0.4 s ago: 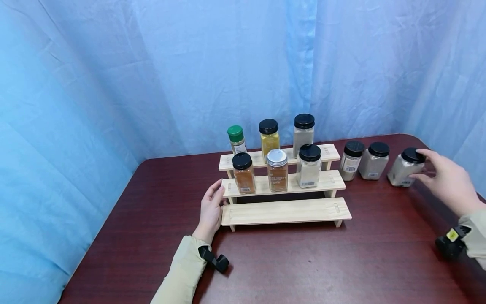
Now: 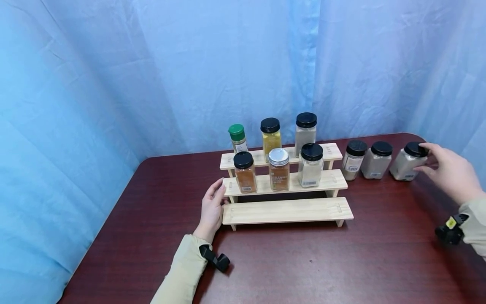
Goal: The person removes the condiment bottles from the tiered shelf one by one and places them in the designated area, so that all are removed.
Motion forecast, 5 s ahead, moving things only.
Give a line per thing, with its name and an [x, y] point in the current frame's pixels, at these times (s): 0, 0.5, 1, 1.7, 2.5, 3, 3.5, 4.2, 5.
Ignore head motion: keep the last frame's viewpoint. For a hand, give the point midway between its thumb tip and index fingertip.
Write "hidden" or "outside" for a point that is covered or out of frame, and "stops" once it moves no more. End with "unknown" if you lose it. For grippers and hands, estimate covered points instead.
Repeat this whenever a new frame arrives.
right hand: [420, 158] [420, 156] [422, 152] [428, 150] [385, 159] [356, 161] [335, 160] [317, 159] [312, 161]

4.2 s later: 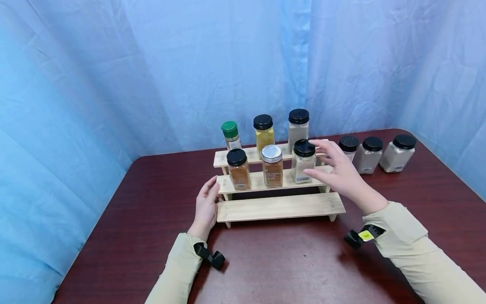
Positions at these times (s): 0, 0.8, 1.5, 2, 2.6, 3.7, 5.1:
square black-lidded jar of cream powder: [303, 162] [303, 163] [304, 162] [304, 164] [311, 168] [341, 176] [365, 182]
right hand: [310, 155] [305, 157] [305, 158] [306, 161] [313, 165] [344, 175] [370, 179]

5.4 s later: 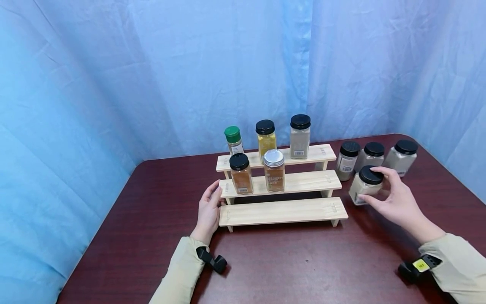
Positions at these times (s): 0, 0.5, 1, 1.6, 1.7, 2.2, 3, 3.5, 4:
square black-lidded jar of cream powder: [365, 186] [362, 186] [358, 185] [356, 184] stops
right hand: [370, 183] [365, 182] [360, 181] [359, 179] [359, 179] [358, 179] [360, 175] [368, 166] [360, 173]

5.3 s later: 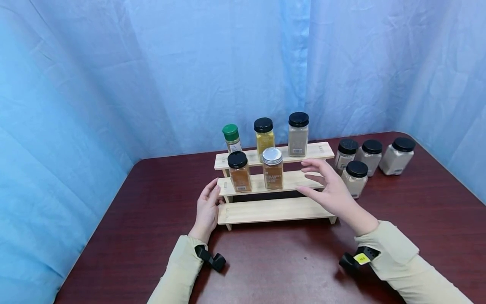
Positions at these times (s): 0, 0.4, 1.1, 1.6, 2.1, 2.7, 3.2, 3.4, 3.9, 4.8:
silver-lidded jar of brown spice: [273, 169] [273, 169] [273, 169] [272, 169] [273, 168] [272, 169] [272, 169] [277, 169] [282, 176] [307, 192]
right hand: [303, 174] [295, 172] [279, 166] [274, 165] [275, 165] [275, 166] [276, 166] [281, 166] [286, 172] [310, 190]

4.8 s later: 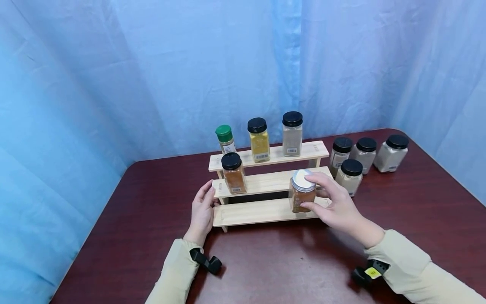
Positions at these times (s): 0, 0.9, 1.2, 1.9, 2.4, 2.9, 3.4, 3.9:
silver-lidded jar of brown spice: [302, 192] [341, 197] [359, 196] [384, 188] [382, 186] [379, 183] [376, 179] [376, 177]
right hand: [305, 190] [347, 198] [368, 197] [391, 187] [387, 184] [383, 182] [382, 177] [383, 176]

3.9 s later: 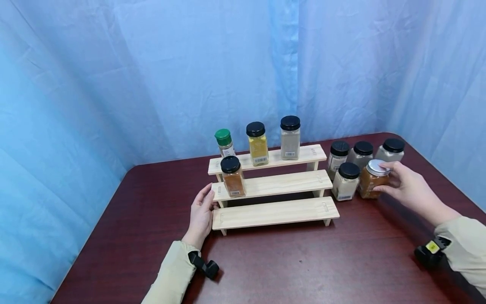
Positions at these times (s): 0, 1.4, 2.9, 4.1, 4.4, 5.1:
right hand: [380, 179] [379, 175] [348, 179] [275, 181] [258, 176] [237, 173]

